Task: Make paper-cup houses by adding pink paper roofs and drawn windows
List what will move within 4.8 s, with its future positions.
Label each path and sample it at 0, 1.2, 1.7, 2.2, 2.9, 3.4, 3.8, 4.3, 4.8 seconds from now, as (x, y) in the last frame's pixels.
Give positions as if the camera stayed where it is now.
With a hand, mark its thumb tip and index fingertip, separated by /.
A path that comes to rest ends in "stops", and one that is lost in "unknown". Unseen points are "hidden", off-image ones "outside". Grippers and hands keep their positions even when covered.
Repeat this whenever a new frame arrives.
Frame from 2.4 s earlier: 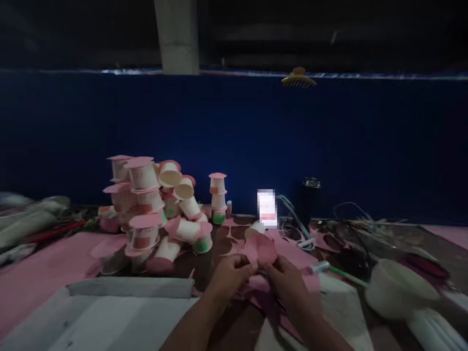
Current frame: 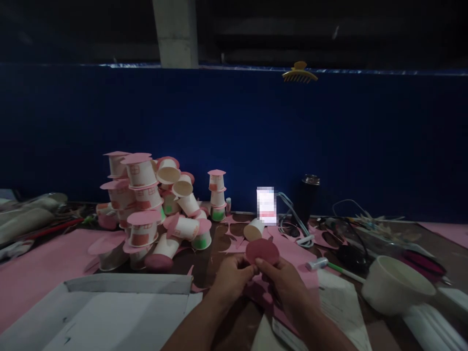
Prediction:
pink paper roof disc: (262, 253) (265, 255) (262, 251) (258, 246) (253, 242) (256, 242) (249, 244) (250, 244) (246, 247)
left hand: (261, 264)/(258, 269) (263, 268)/(263, 268) (260, 261)/(257, 265) (255, 257)/(255, 261) (248, 260)/(252, 257) (244, 252)/(244, 245) (250, 252)/(249, 252) (252, 252)/(250, 253) (250, 250)/(249, 248)
right hand: (256, 259)/(258, 263) (264, 251)/(259, 253) unknown

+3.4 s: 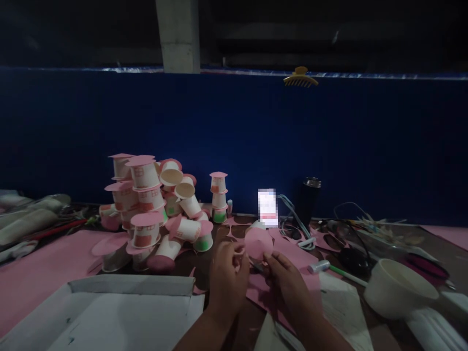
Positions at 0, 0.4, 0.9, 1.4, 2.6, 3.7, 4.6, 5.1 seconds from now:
pink paper roof disc: (258, 244) (251, 246) (252, 246) (248, 249) (245, 251) (221, 239) (226, 244) (224, 243)
left hand: (246, 254)/(246, 247) (252, 254)/(251, 254) (254, 254)/(252, 255) (252, 252)/(251, 250) (250, 253)/(247, 255) (232, 243)/(225, 245) (239, 249)/(234, 249) unknown
right hand: (265, 254)/(266, 261) (263, 254)/(261, 261) (259, 258)/(257, 265) (255, 261)/(254, 269) unknown

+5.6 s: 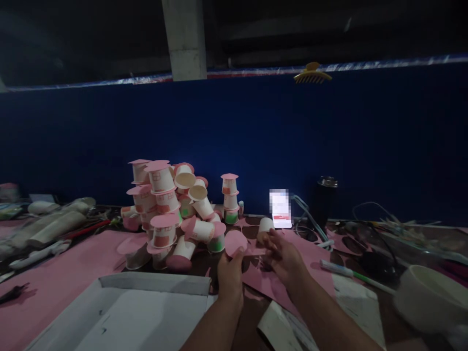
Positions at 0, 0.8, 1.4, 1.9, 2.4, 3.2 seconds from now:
pink paper roof disc: (235, 244) (226, 235) (227, 233) (234, 235) (220, 236) hidden
white paper cup: (265, 231) (265, 255) (257, 266) (256, 273) (266, 265) (264, 251)
left hand: (243, 247)/(238, 244) (235, 237)/(230, 236) (234, 235)/(229, 232) (240, 238)/(238, 242) (244, 253)/(235, 243) (267, 256)/(255, 237)
right hand: (269, 236)/(272, 230) (273, 260)/(278, 263) (264, 264)/(269, 269) (262, 266)/(260, 264) (271, 259)/(266, 253) unknown

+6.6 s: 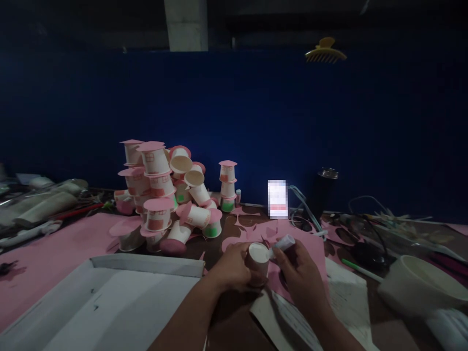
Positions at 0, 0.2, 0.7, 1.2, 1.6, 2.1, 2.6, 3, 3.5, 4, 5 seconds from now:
white glue tube: (282, 245) (282, 245) (286, 248) (285, 248) (285, 247) (289, 257) (282, 279) (291, 261) (287, 254) (279, 253) (287, 253)
left hand: (262, 281)/(267, 252) (260, 275)/(264, 251) (265, 275)/(257, 251) (268, 278)/(263, 255) (269, 278)/(262, 255) (270, 279)/(264, 257) (269, 277)/(263, 265) (272, 280)/(262, 256) (273, 279)/(260, 256) stops
right hand: (276, 247)/(278, 245) (275, 248)/(277, 246) (277, 247)/(283, 253) (278, 246)/(281, 247) (277, 246)/(278, 244) (277, 257)/(276, 253) (275, 274)/(270, 281) (282, 261)/(279, 257) (277, 252)/(277, 245) (270, 248)/(275, 256) (280, 242)/(287, 255)

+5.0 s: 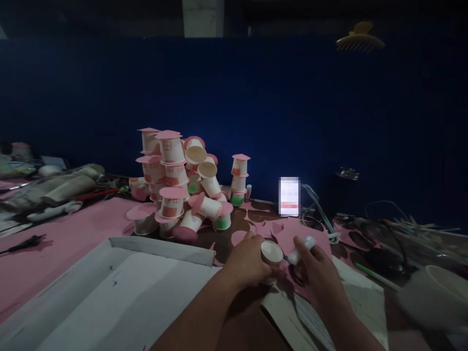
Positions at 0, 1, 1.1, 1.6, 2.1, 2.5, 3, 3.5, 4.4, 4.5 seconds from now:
left hand: (285, 276)/(268, 250) (279, 273)/(269, 252) (280, 273)/(271, 256) (278, 277)/(275, 260) (282, 275)/(268, 251) (268, 275)/(275, 256) (281, 276)/(268, 252) (272, 276)/(274, 259) (281, 279)/(270, 251) (283, 280)/(270, 251)
right hand: (294, 239)/(300, 253) (283, 250)/(289, 250) (282, 252)/(289, 251) (282, 250)/(289, 249) (280, 251)/(287, 251) (283, 248)/(288, 249) (287, 248)/(292, 253) (285, 251)/(288, 251) (295, 242)/(300, 243) (292, 244)/(295, 241)

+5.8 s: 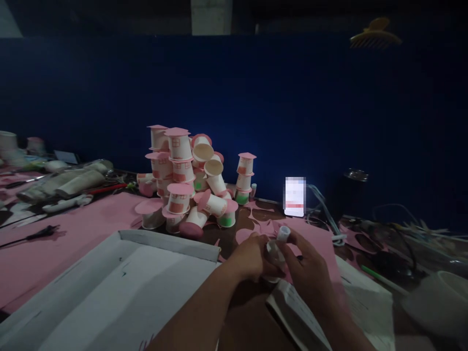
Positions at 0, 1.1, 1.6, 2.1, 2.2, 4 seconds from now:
white glue tube: (282, 236) (311, 241) (304, 243) (305, 247) (308, 245) (299, 254)
right hand: (283, 243)/(282, 230) (304, 239)/(308, 241) (295, 242)/(304, 242) (296, 244)/(301, 248) (301, 242)/(303, 248) (286, 254)/(292, 256)

